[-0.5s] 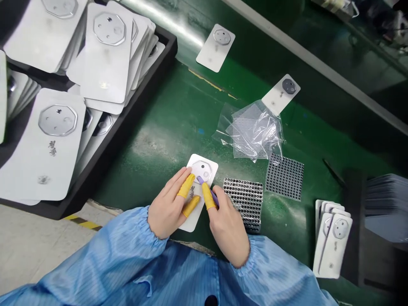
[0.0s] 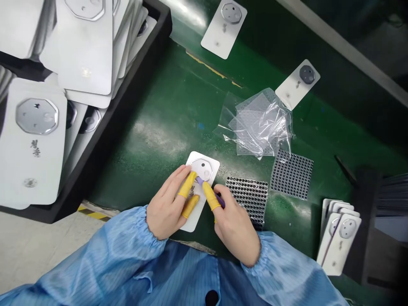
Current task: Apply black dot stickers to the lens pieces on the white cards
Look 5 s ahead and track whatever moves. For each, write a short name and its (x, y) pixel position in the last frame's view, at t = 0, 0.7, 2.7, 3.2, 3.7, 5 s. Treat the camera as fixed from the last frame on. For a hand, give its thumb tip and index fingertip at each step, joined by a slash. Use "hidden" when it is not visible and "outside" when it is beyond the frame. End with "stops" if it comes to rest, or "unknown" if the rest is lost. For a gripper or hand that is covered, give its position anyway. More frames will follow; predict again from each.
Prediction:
white card with lens piece: (198, 190) (189, 188) (167, 112) (166, 112) (166, 118) (166, 118)
white card with lens piece: (298, 84) (298, 84) (324, 98) (357, 74) (180, 185) (236, 252)
purple tweezers: (210, 190) (315, 172) hidden (325, 171) stops
left hand: (192, 196)/(197, 180) (186, 191)/(184, 168) (156, 117)/(149, 93) (172, 120)/(151, 84) (191, 175)/(181, 145) (239, 226)/(234, 215)
right hand: (222, 208)/(204, 189) (310, 175)/(313, 160) (320, 87)/(324, 89) (349, 69)/(351, 63) (244, 223)/(246, 211) (245, 226)/(235, 221)

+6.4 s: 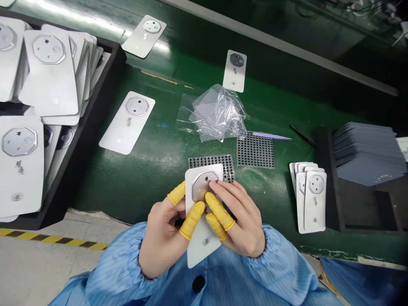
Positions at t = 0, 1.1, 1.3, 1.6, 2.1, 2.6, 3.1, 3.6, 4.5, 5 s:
white card with lens piece: (204, 214) (208, 204) (203, 199) (192, 199) (155, 196) (210, 217) (208, 214) (176, 200) (208, 205) (209, 204)
sheet of black dot stickers: (214, 168) (214, 168) (214, 168) (214, 168) (211, 172) (209, 176) (206, 176) (205, 163) stops
left hand: (201, 211)/(206, 207) (206, 197)/(204, 176) (201, 188)/(194, 165) (205, 196)/(197, 185) (161, 181)/(154, 164) (207, 201)/(210, 196) (201, 199)/(203, 199) (170, 187)/(157, 162) (203, 200)/(206, 194) (203, 203)/(203, 196)
right hand: (212, 219)/(206, 204) (220, 203)/(209, 187) (225, 191)/(226, 174) (210, 197)/(214, 180) (216, 193)/(211, 181) (211, 197)/(202, 191) (206, 188)/(202, 184) (213, 190)/(207, 178) (212, 208)/(208, 185) (215, 210)/(209, 191)

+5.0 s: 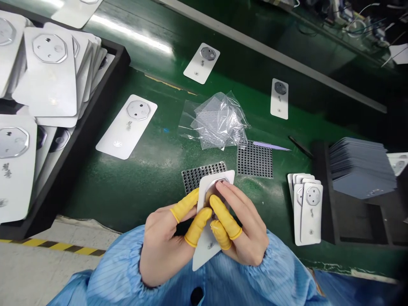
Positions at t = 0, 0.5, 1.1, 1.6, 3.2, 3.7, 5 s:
white card with lens piece: (211, 218) (208, 216) (207, 221) (215, 220) (311, 211) stops
white card with lens piece: (279, 98) (279, 98) (279, 98) (279, 98) (143, 172) (186, 216) (161, 207)
sheet of black dot stickers: (201, 176) (201, 176) (201, 176) (201, 176) (207, 187) (207, 193) (219, 181)
left hand: (204, 215)/(204, 209) (202, 205)/(207, 201) (214, 206)/(217, 199) (220, 205)/(218, 198) (147, 170)/(143, 149) (203, 202)/(201, 199) (167, 205)/(111, 166)
right hand: (216, 225)/(210, 204) (221, 217)/(209, 195) (226, 201)/(234, 184) (218, 203)/(232, 171) (201, 216)/(204, 194) (207, 215)/(207, 202) (206, 204)/(201, 194)

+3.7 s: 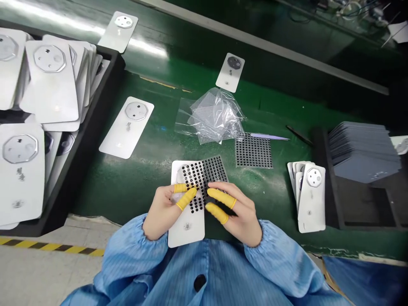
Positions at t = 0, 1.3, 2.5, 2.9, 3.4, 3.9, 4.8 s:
white card with lens piece: (186, 205) (158, 191) (193, 187) (194, 196) (172, 183) (154, 182) (187, 202)
sheet of black dot stickers: (205, 182) (215, 170) (215, 170) (215, 170) (208, 181) stops
left hand: (203, 193)/(202, 190) (168, 197)/(114, 163) (201, 208)/(178, 163) (196, 194)/(179, 160) (176, 178)/(170, 168) (148, 189)/(159, 183) (202, 192)/(203, 188)
right hand: (208, 205)/(207, 192) (205, 194)/(199, 184) (206, 209)/(197, 193) (206, 205)/(195, 183) (210, 194)/(206, 176) (209, 194)/(204, 177) (212, 199)/(208, 186)

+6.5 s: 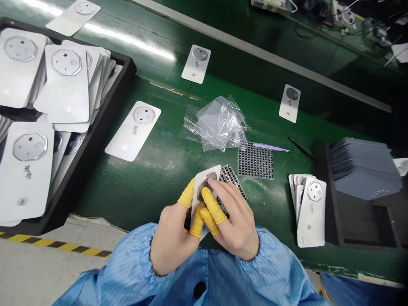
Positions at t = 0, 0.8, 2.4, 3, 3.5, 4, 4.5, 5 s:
white card with lens piece: (204, 202) (207, 214) (317, 213) stops
white card with lens piece: (290, 103) (290, 103) (301, 93) (178, 204) (200, 211) (159, 195) (193, 204) (194, 201)
sheet of black dot stickers: (230, 183) (230, 183) (230, 183) (215, 181) (215, 194) (207, 190) stops
left hand: (203, 217)/(206, 208) (207, 204)/(206, 195) (197, 178)/(194, 155) (184, 197)/(184, 195) (205, 201)/(207, 201) (165, 193)/(149, 166) (198, 211)/(182, 172) (198, 201)/(168, 165)
right hand: (208, 214)/(200, 197) (203, 205)/(210, 177) (276, 119)/(277, 116) (216, 202)/(214, 192) (208, 203)/(200, 197) (209, 193)/(206, 190) (204, 217)/(196, 197) (203, 212)/(196, 188)

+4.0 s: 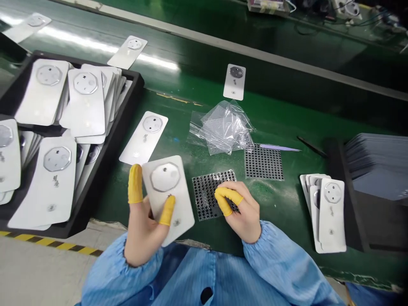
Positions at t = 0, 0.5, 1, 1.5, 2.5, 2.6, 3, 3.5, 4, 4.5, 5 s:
white card with lens piece: (170, 200) (202, 207) (202, 204) (191, 208) (168, 201) (170, 205) (205, 213) (210, 214) (220, 223) (225, 221) (244, 240)
sheet of black dot stickers: (214, 193) (214, 193) (214, 193) (214, 188) (225, 176) stops
left hand: (174, 197)/(158, 172) (207, 214)/(189, 176) (206, 204)/(176, 171) (200, 199)/(198, 193) (176, 199)/(174, 181) (177, 204)/(172, 182) (209, 220)/(196, 179) (211, 218)/(205, 183) (221, 216)/(213, 185) (213, 197)/(212, 185) (216, 207)/(221, 189)
right hand: (217, 197)/(213, 193) (213, 220)/(204, 200) (211, 216)/(203, 192) (220, 204)/(214, 193) (218, 192)/(213, 187) (217, 195)/(212, 189) (213, 219)/(203, 204) (218, 221)/(206, 202) (224, 207)/(222, 188) (216, 202)/(228, 175) (241, 218)/(265, 172)

